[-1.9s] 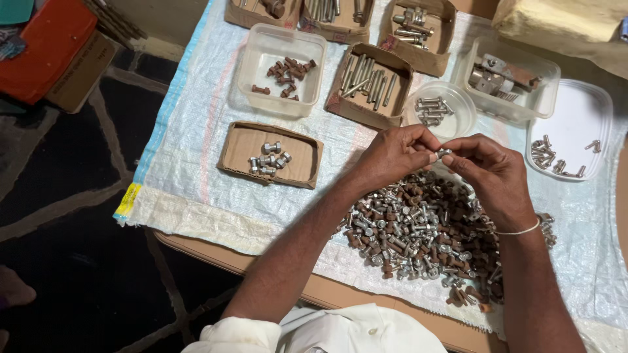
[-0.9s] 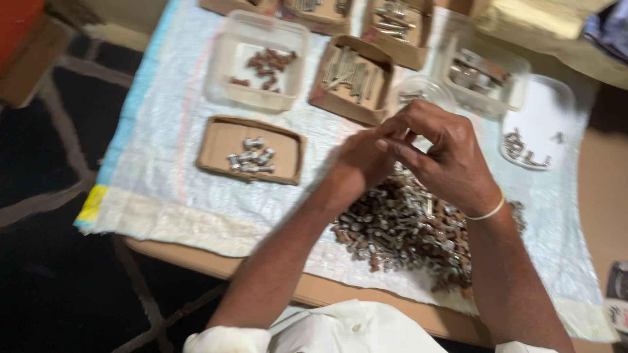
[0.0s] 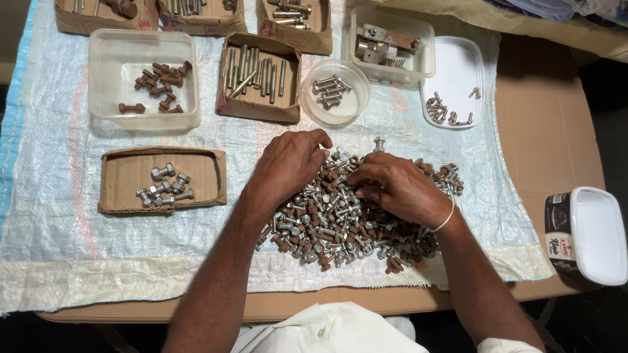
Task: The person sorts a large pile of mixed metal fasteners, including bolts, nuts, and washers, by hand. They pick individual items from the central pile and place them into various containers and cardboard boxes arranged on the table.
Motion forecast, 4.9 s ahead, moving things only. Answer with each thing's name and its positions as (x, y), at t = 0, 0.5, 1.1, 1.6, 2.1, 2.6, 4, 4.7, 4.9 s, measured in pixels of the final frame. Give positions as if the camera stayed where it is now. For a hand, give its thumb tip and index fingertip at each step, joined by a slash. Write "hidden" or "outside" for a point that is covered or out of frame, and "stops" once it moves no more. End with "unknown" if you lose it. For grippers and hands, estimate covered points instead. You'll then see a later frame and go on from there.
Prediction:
silver hex bolt: hidden hidden (360, 185) (365, 145) (342, 101) (209, 174) stops
left hand: (323, 154)/(324, 148) (324, 154)/(326, 148) (341, 165)/(344, 156) (352, 156)/(353, 142) (341, 131)/(340, 128) (336, 146)/(328, 137) (338, 156)/(335, 149) (361, 175)/(365, 164) (359, 168)/(362, 159)
right hand: (357, 197)/(351, 184) (365, 208)/(373, 196) (364, 191)/(369, 192) (376, 153)/(373, 147) (327, 110)/(334, 115) (218, 183)/(198, 169) (356, 222)/(350, 196) (378, 175)/(384, 166) (377, 171)/(378, 160)

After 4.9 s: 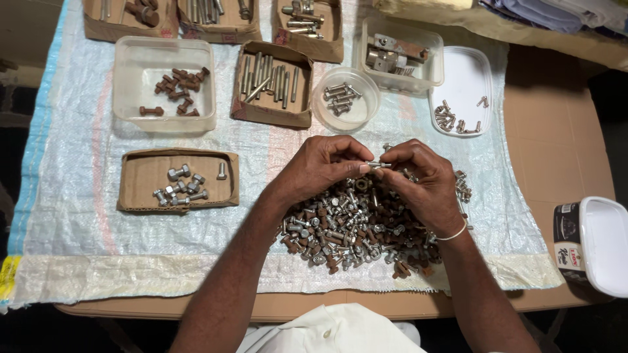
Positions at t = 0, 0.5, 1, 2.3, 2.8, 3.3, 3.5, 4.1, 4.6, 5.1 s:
slim silver bolt with nut: (378, 165) (346, 149) (230, 167) (384, 118) (395, 114) (393, 107) (389, 105) (381, 99) (356, 113) (356, 113)
left hand: (365, 169)/(368, 160) (358, 154)/(360, 139) (331, 158)/(332, 140) (338, 164)/(338, 160) (334, 163)/(334, 157) (331, 162)/(333, 161) (331, 163)/(334, 159) (332, 164)/(334, 161) (333, 161)/(335, 157) (334, 163)/(334, 156)
right hand: (382, 172)/(384, 161) (350, 158)/(350, 145) (241, 176)/(243, 162) (385, 124)/(385, 113) (397, 122)/(400, 108) (395, 115)/(399, 102) (392, 114)/(395, 101) (384, 107)/(386, 92) (393, 99)/(392, 92) (384, 179)/(383, 172)

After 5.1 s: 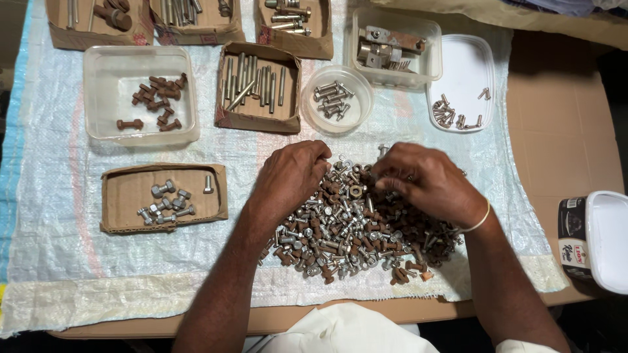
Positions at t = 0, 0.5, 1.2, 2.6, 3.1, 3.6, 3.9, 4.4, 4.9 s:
short silver bolt with nut: hidden hidden (358, 167) (354, 112) stops
left hand: (325, 166)/(324, 158) (329, 166)/(328, 157) (351, 177)/(353, 165) (324, 166)/(325, 156) (319, 165)/(322, 157) (312, 159)/(312, 152) (307, 155)/(310, 147) (335, 158)/(342, 157) (340, 166)/(337, 159)
right hand: (376, 183)/(375, 175) (348, 223)/(352, 202) (367, 170)/(361, 164) (402, 140)/(404, 136) (386, 165)/(387, 156) (326, 204)/(330, 193) (317, 216)/(315, 202) (359, 158)/(352, 147) (355, 159)/(355, 150)

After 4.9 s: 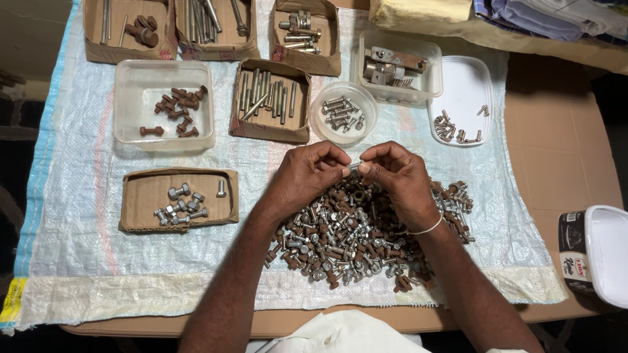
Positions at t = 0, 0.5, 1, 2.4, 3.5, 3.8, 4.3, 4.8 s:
short steel bolt: (354, 166) (355, 127) hidden hidden hidden hidden hidden hidden
left hand: (348, 173)/(345, 168) (340, 166)/(338, 159) (339, 167)/(336, 158) (339, 163)/(339, 161) (346, 163)/(342, 156) (346, 163)/(343, 156) (345, 169)/(341, 162) (347, 171)/(341, 163)
right hand: (362, 167)/(362, 159) (360, 131)/(364, 127) (369, 99)/(374, 95) (348, 212)/(345, 207) (366, 114)/(374, 110) (366, 102)/(375, 99) (372, 179)/(377, 176) (357, 247)/(352, 230)

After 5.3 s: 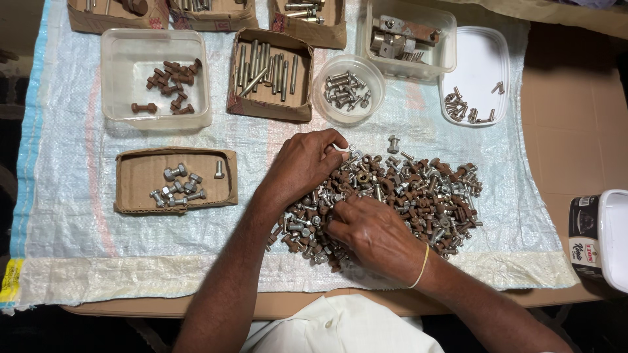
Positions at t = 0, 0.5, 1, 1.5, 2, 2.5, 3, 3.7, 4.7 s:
long round-head bolt with nut: hidden hidden (339, 188) (352, 176) (380, 148) (373, 147) (338, 12) (312, 4) (312, 4)
left hand: (344, 155)/(342, 148) (344, 155)/(341, 148) (350, 151)/(352, 147) (353, 144)/(357, 136) (361, 167)/(364, 157) (357, 163)/(359, 152) (331, 128)/(326, 100) (334, 130)/(334, 118) (336, 132)/(336, 123)
right hand: (346, 236)/(341, 231) (339, 240)/(337, 230) (365, 185)/(367, 177) (354, 183)/(356, 159) (377, 154)/(380, 141) (371, 155)/(377, 138) (335, 16)/(336, 7) (386, 7)/outside (347, 58)/(354, 43)

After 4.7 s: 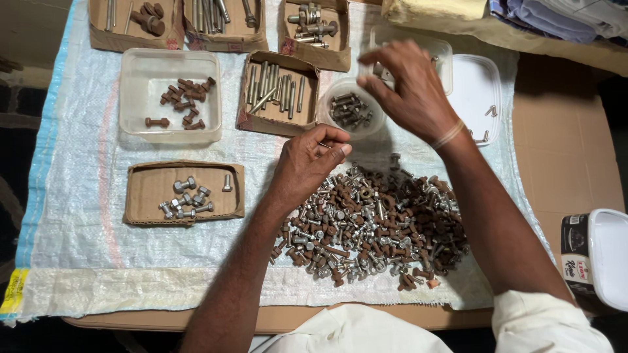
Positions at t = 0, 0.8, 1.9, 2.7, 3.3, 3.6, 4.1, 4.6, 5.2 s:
dull steel rod: hidden hidden hidden (387, 204) (387, 186) (384, 185) (382, 186) (380, 181) (382, 179)
left hand: (348, 149)/(348, 140) (360, 187)/(362, 167) (364, 178)/(363, 165) (381, 189)/(380, 185) (376, 180)/(380, 171) (374, 182)/(380, 173) (374, 187)/(381, 176) (374, 180)/(379, 169) (362, 168)/(368, 158)
right hand: (360, 81)/(367, 67) (401, 218)/(394, 207) (419, 221)/(399, 214) (393, 199)/(386, 204) (392, 202)/(395, 194) (394, 196)/(389, 194) (379, 202)/(386, 190) (380, 195)/(379, 188) (383, 189)/(381, 184)

